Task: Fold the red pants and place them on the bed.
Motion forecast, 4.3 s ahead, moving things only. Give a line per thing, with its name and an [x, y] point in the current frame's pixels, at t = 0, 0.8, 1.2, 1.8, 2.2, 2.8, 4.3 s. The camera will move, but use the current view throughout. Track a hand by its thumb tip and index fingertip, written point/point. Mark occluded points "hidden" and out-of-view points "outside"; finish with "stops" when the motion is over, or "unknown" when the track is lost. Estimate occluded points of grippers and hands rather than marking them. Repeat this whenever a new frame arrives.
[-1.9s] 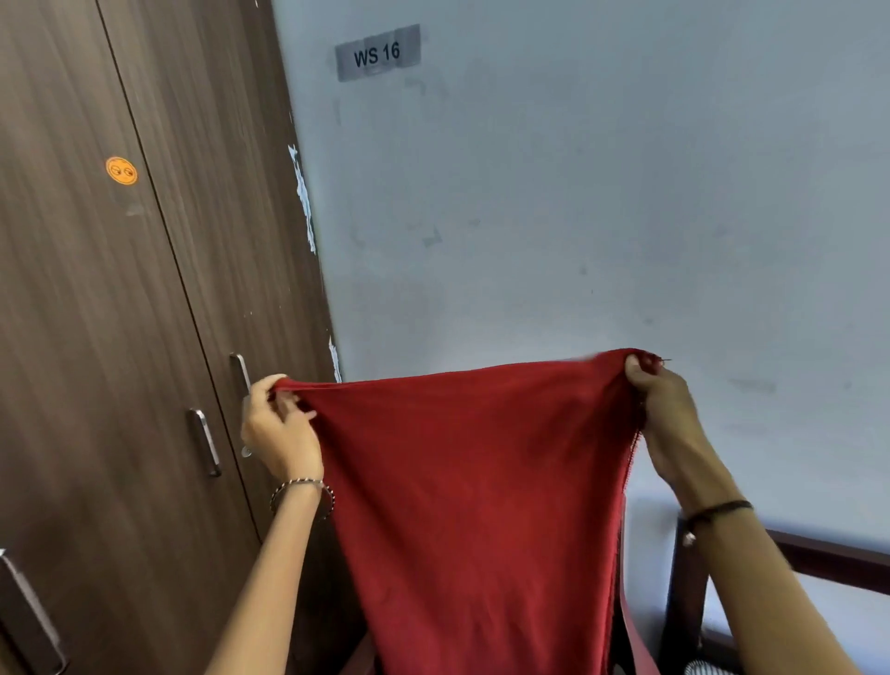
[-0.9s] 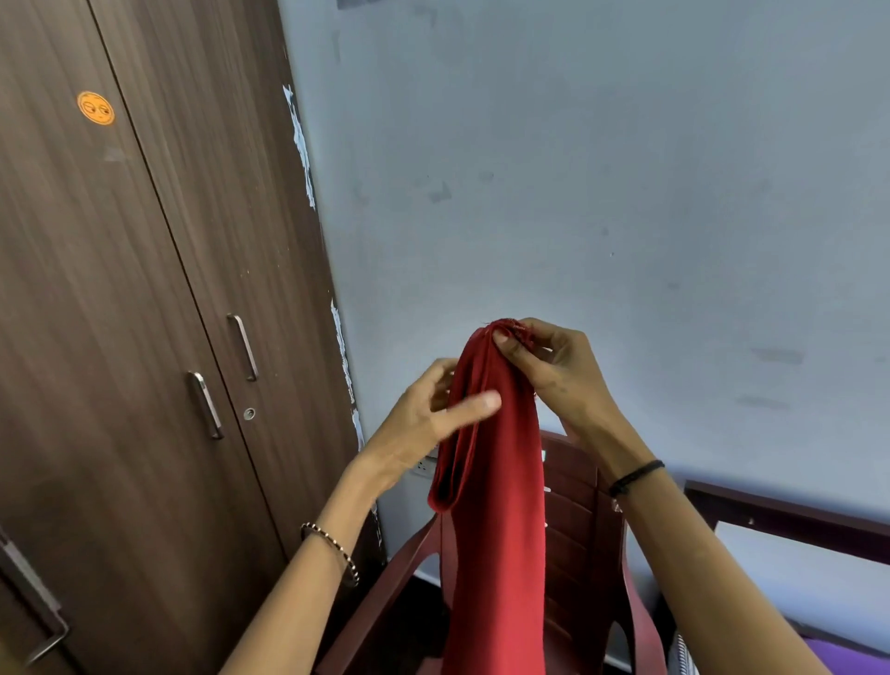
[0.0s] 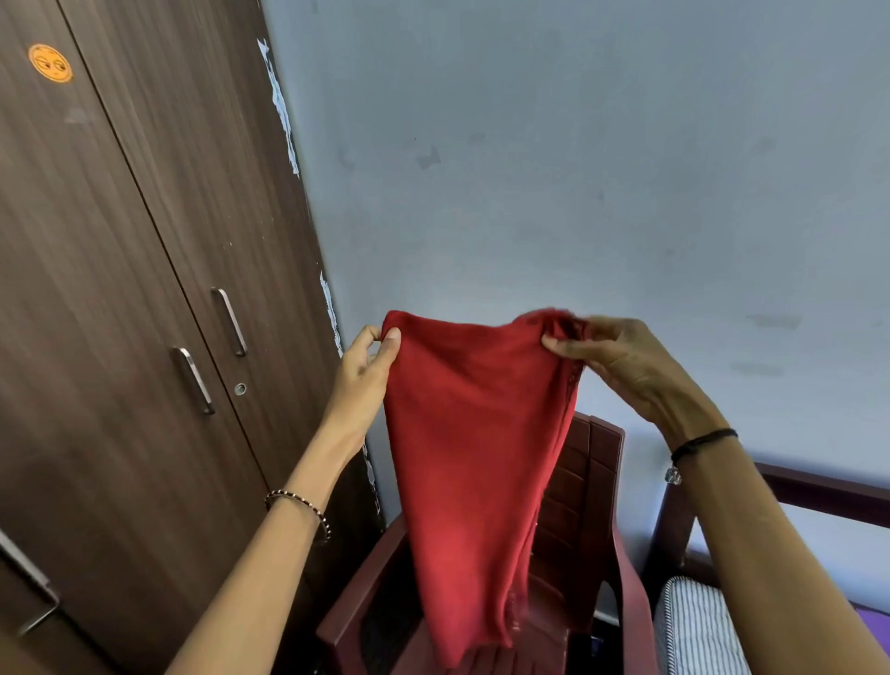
red pants: [473, 459] [470, 503] [490, 455] [499, 633] [548, 625] outside hidden
left hand: [396, 328]/[401, 349] [398, 359]/[398, 382] [392, 344]/[445, 363] [468, 487]/[471, 492] [510, 603]/[513, 573] [573, 656]/[576, 627] unknown
right hand: [551, 346]/[553, 325] [521, 409]/[508, 415] [571, 344]/[523, 365] [537, 531]/[522, 524] [586, 543]/[579, 546] outside unknown

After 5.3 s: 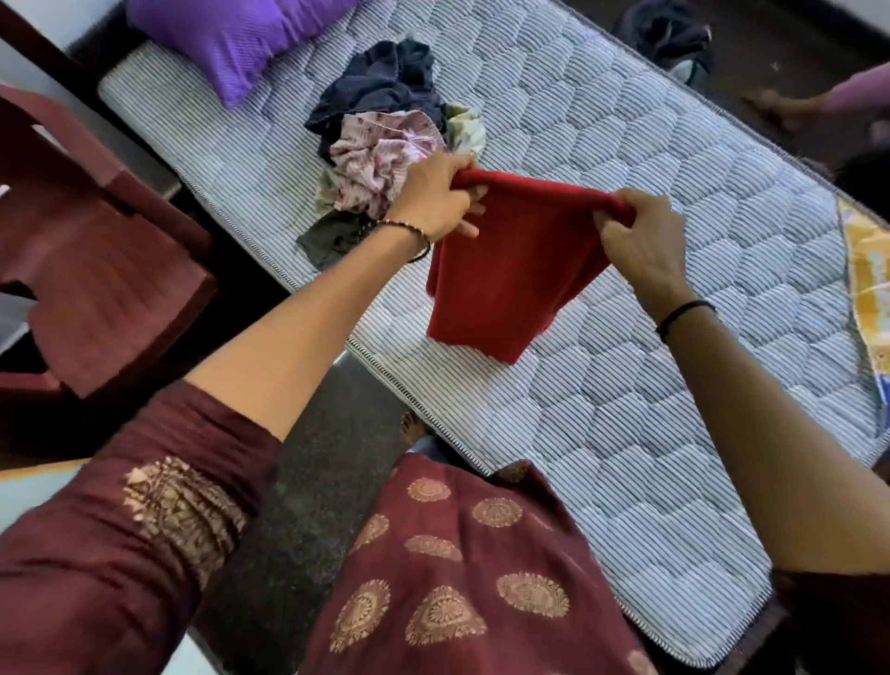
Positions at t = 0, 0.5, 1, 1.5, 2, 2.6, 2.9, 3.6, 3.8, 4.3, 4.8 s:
red pants: [512, 257] [542, 208] [511, 309] [504, 317] [504, 316] [502, 317] [500, 315] [502, 315] [504, 318] [509, 313] [510, 309]
left hand: [476, 189]/[484, 184] [472, 227]/[486, 206] [424, 382]/[434, 374] [430, 360]/[443, 360] [466, 276]/[460, 270] [495, 268]/[486, 261] [496, 271]/[495, 263] [496, 251]/[493, 248] [497, 257]/[495, 256] [497, 242]/[498, 238] [507, 250]/[510, 228]
right hand: [609, 208]/[600, 208] [603, 240]/[604, 221] [499, 407]/[509, 398] [497, 323]/[507, 334] [529, 272]/[547, 254] [508, 274]/[528, 247] [500, 279]/[498, 248] [527, 259]/[543, 272] [532, 253]/[551, 269] [557, 250]/[557, 241] [553, 246]/[560, 248]

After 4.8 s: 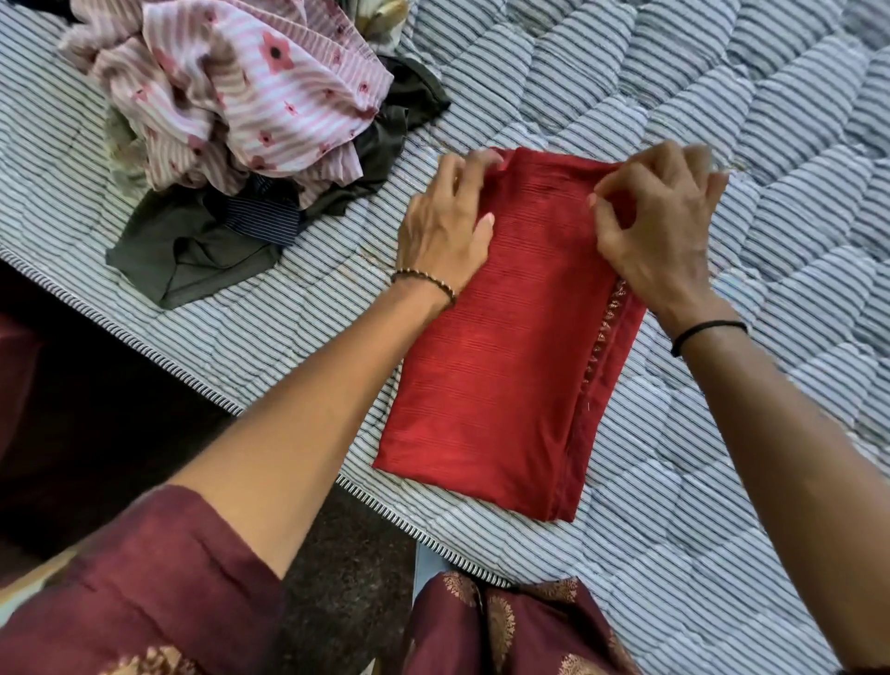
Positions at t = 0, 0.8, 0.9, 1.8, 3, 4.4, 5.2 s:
red pants: [517, 334] [530, 326] [531, 322] [541, 322] [564, 314] [596, 333] [679, 316]
left hand: [498, 226]/[500, 175] [461, 334]/[414, 304] [462, 336]/[416, 312] [476, 350]/[475, 306] [474, 340]/[460, 270] [541, 343]/[520, 330] [600, 328]/[581, 310]
right hand: [594, 202]/[605, 201] [601, 289]/[651, 286] [596, 307]/[653, 306] [587, 360]/[618, 335] [682, 362]/[673, 306] [698, 330]/[674, 333] [785, 338]/[824, 337]

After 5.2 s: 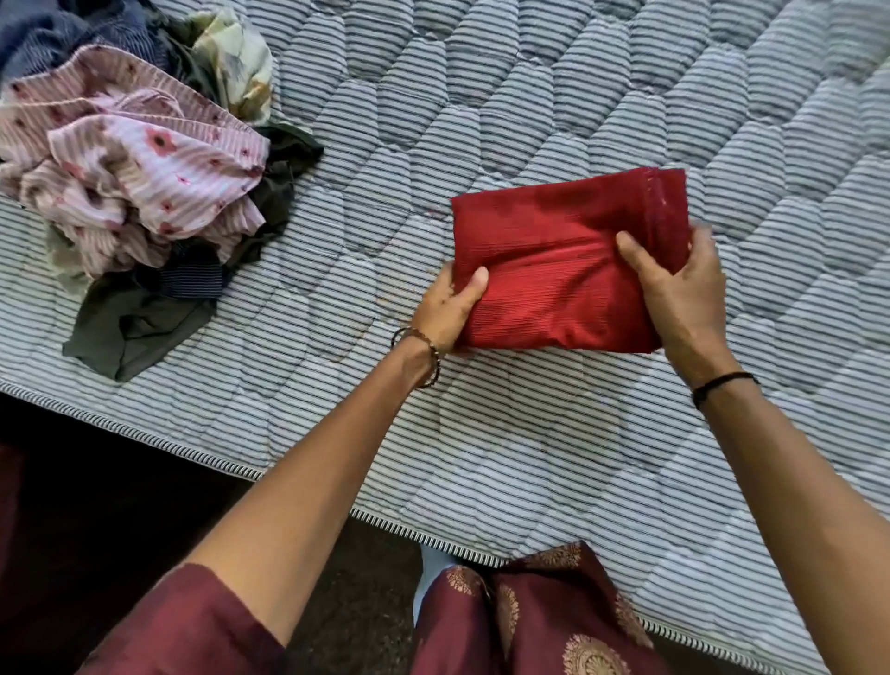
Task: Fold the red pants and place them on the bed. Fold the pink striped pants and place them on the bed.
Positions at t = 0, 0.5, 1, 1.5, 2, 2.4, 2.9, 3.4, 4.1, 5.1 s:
red pants: [567, 262] [573, 262] [588, 260] [588, 260] [588, 260] [588, 260] [588, 260] [588, 260] hidden hidden
pink striped floral pants: [132, 156] [132, 156] [132, 156] [132, 156] [132, 156] [117, 168] [97, 207] [79, 268] outside hidden
left hand: [486, 282]/[474, 276] [516, 307]/[524, 262] [467, 302]/[471, 273] [208, 303]/[201, 285] [112, 263]/[100, 249] [46, 231]/[14, 199] [26, 250]/[14, 225] outside outside unknown
right hand: [624, 239]/[663, 232] [601, 277]/[617, 252] [539, 289]/[557, 265] [269, 280]/[284, 257] [152, 225]/[179, 172] [100, 195]/[115, 147] [16, 262]/[66, 234] [113, 262]/[124, 242] outside unknown

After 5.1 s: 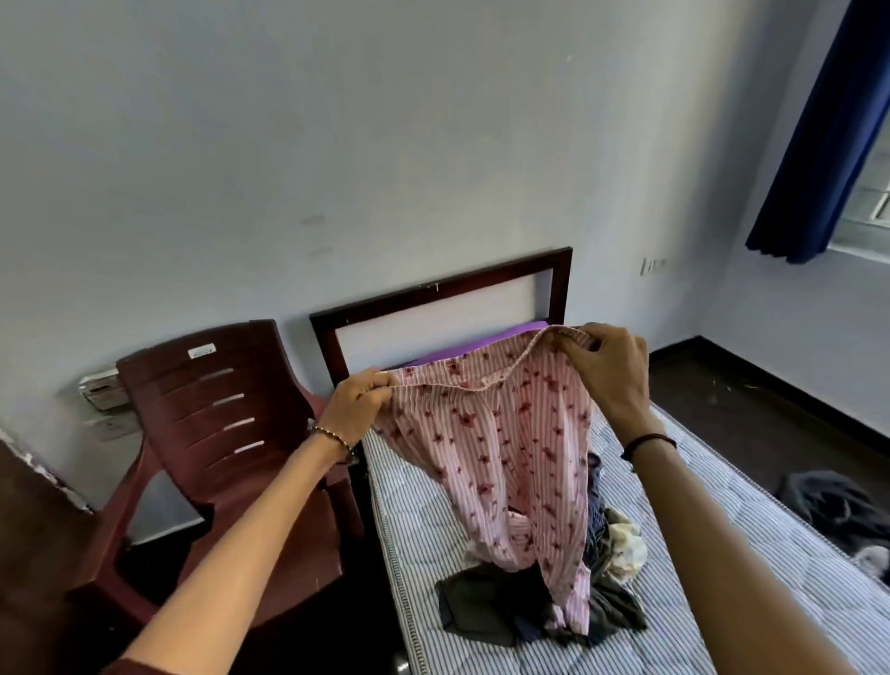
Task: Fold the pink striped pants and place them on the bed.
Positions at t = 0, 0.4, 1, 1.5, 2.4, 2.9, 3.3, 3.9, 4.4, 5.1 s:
pink striped floral pants: [508, 445] [514, 403] [502, 405] [489, 458] [480, 446] [484, 352] [451, 364] [434, 396] [448, 449] [489, 546]
left hand: [391, 392]/[399, 405] [403, 329]/[385, 337] [385, 296]/[368, 291] [411, 375]/[410, 362] [437, 407]/[434, 392] [420, 248]/[415, 228] [401, 225]/[405, 238] [379, 254]/[389, 278] [396, 381]/[408, 385] [426, 490]/[435, 467]
right hand: [552, 330]/[564, 351] [567, 270]/[605, 296] [558, 272]/[594, 280] [528, 345]/[530, 340] [473, 341]/[484, 347] [501, 201]/[499, 216] [481, 227]/[489, 229] [496, 208]/[490, 246] [508, 324]/[485, 347] [526, 443]/[528, 448]

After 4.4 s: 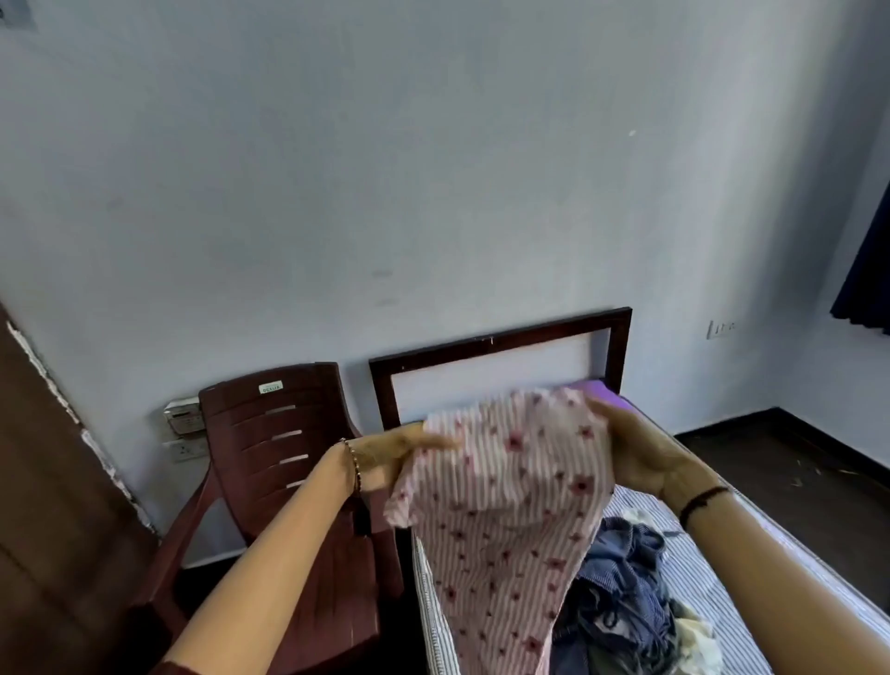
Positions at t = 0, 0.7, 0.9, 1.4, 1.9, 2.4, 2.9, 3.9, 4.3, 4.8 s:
pink striped floral pants: [503, 515] [543, 633] [555, 623] [618, 670] outside outside outside outside outside outside
left hand: [458, 442]/[468, 445] [480, 557]/[488, 533] [476, 524]/[488, 514] [562, 538]/[557, 542] [608, 543]/[600, 511] [689, 575]/[688, 567] [715, 625]/[709, 611] [816, 575]/[851, 589] outside outside
right hand: [572, 393]/[546, 413] [586, 518]/[589, 524] [617, 544]/[614, 543] [692, 618]/[716, 623] [788, 666]/[775, 660] outside outside outside outside outside

